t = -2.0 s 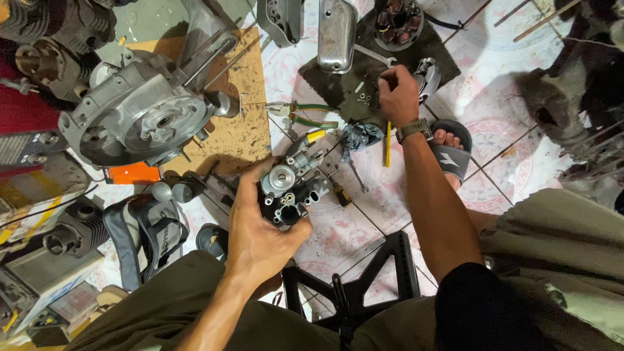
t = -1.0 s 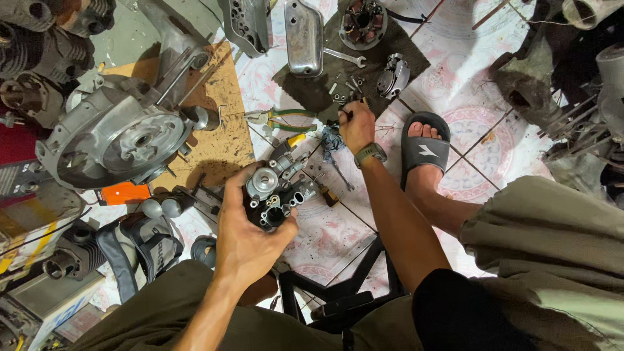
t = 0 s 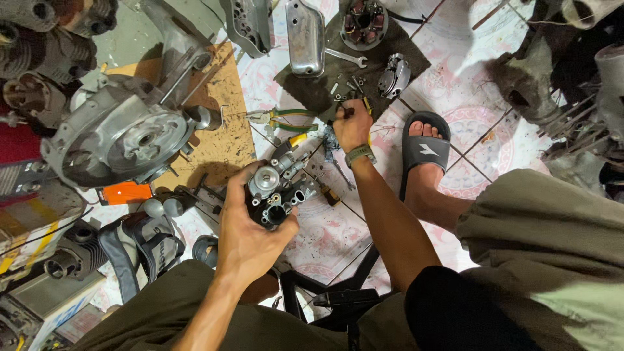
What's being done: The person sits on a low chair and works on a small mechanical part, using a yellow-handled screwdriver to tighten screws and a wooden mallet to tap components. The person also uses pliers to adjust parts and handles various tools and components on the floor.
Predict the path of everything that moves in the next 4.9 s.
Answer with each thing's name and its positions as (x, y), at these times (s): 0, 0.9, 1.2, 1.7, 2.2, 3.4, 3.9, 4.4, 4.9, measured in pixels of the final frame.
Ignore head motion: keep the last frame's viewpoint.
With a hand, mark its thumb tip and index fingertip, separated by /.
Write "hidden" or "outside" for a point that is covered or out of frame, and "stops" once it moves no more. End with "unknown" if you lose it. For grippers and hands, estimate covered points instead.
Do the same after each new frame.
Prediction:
grey metal carburetor: (277, 192) (209, 308) (189, 327) (180, 335) (189, 325) (197, 316) (200, 293) (125, 314) (112, 346)
small metal screw part: (348, 111) (243, 199) hidden hidden hidden hidden hidden hidden hidden
left hand: (294, 215)/(260, 170) (230, 336)/(176, 275) outside/(160, 295) outside/(161, 300) (230, 344)/(175, 288) (235, 339)/(181, 280) (234, 322)/(172, 264) (154, 335)/(95, 296) outside/(75, 321)
right hand: (342, 111)/(343, 107) (183, 198)/(186, 204) outside outside outside outside (147, 346)/(171, 331) (317, 188)/(328, 175) (323, 194)/(329, 185)

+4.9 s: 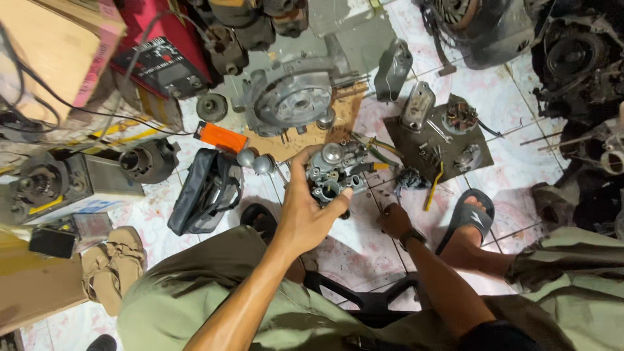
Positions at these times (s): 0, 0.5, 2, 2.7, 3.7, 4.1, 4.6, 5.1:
grey metal carburetor: (333, 173) (351, 164) (329, 139) (344, 142) (347, 149) (344, 152) (350, 159) (355, 162)
yellow and black handled screwdriver: (386, 212) (435, 154) (419, 183) (431, 180) (444, 162) (449, 161) (463, 174) (453, 187)
left hand: (343, 194)/(315, 148) (362, 186)/(333, 137) (363, 169)/(306, 121) (380, 174)/(321, 126) (383, 179)/(328, 127) (379, 183)/(326, 131) (376, 197)/(333, 138) (380, 205)/(343, 145)
right hand: (380, 216)/(384, 213) (436, 154)/(420, 135) (396, 187)/(401, 172) (395, 180)/(391, 173) (405, 169)/(401, 160) (425, 165)/(419, 142) (422, 182)/(433, 166) (424, 192)/(442, 195)

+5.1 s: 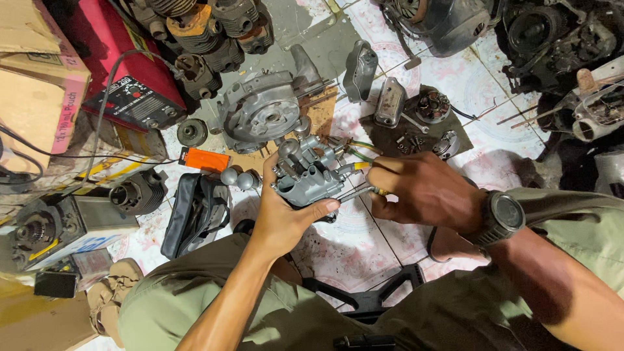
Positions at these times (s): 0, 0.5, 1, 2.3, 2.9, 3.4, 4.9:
grey metal carburetor: (307, 173) (306, 171) (309, 166) (346, 197) stops
yellow and black handled screwdriver: (378, 188) (373, 203) (369, 200) (360, 162) (355, 167) (354, 168) (354, 172)
left hand: (335, 211)/(295, 158) (335, 207)/(286, 150) (331, 192)/(283, 145) (371, 215)/(345, 158) stops
right hand: (371, 194)/(385, 194) (360, 217)/(370, 204) (362, 223)/(357, 203) (366, 182)/(356, 125) (362, 187)/(347, 130) (364, 186)/(342, 132) (378, 188)/(371, 166)

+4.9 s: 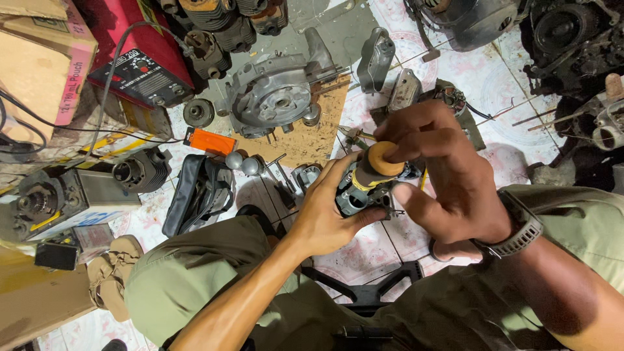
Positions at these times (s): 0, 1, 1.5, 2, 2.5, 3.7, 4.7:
yellow and black handled screwdriver: (376, 166) (373, 167) (371, 168) (372, 172) (373, 184) (377, 180) (373, 198)
left hand: (385, 210)/(361, 151) (388, 211)/(363, 151) (387, 212)/(365, 152) (387, 211)/(366, 157) (375, 209)/(363, 152) (386, 211)/(363, 153) (368, 211)/(365, 158)
right hand: (401, 185)/(396, 161) (395, 184)/(382, 152) (387, 184)/(382, 153) (386, 192)/(384, 161) (383, 208)/(388, 179) (397, 200)/(388, 175) (395, 216)/(379, 192)

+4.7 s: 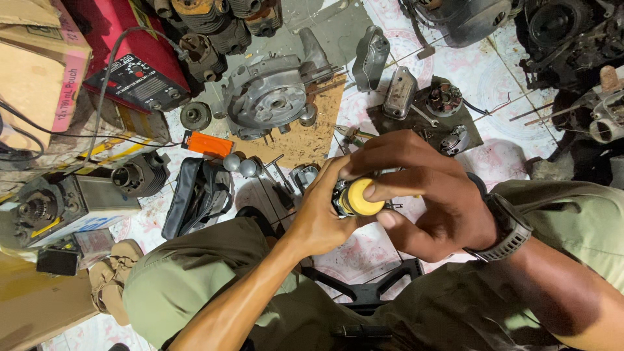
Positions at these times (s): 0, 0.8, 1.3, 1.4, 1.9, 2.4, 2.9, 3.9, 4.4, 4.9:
left hand: (362, 210)/(359, 157) (364, 209)/(357, 154) (364, 209)/(356, 154) (370, 207)/(358, 154) (376, 207)/(359, 154) (374, 207)/(358, 154) (379, 209)/(361, 155) (356, 209)/(356, 153) (362, 207)/(357, 153) (364, 212)/(356, 154)
right hand: (383, 214)/(367, 191) (374, 224)/(367, 190) (375, 220)/(365, 189) (387, 211)/(362, 191) (386, 212)/(365, 189) (381, 209)/(364, 186) (383, 210)/(371, 186) (374, 213)/(368, 188) (371, 217)/(365, 187) (368, 225)/(369, 188)

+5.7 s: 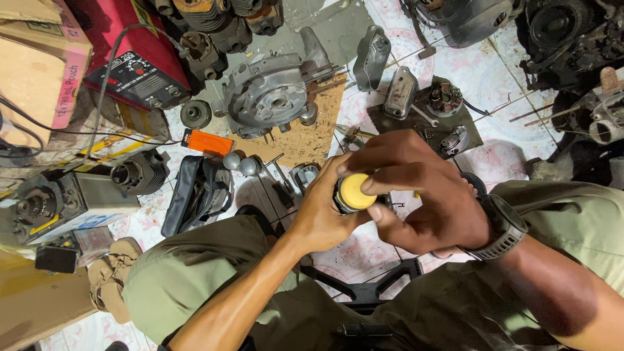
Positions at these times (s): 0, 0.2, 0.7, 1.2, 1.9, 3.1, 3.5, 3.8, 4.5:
right hand: (375, 209)/(368, 185) (368, 220)/(367, 186) (379, 208)/(365, 183) (384, 212)/(368, 185) (363, 223)/(366, 183) (377, 208)/(367, 184) (367, 224)/(370, 181) (366, 211)/(367, 184) (369, 214)/(368, 183)

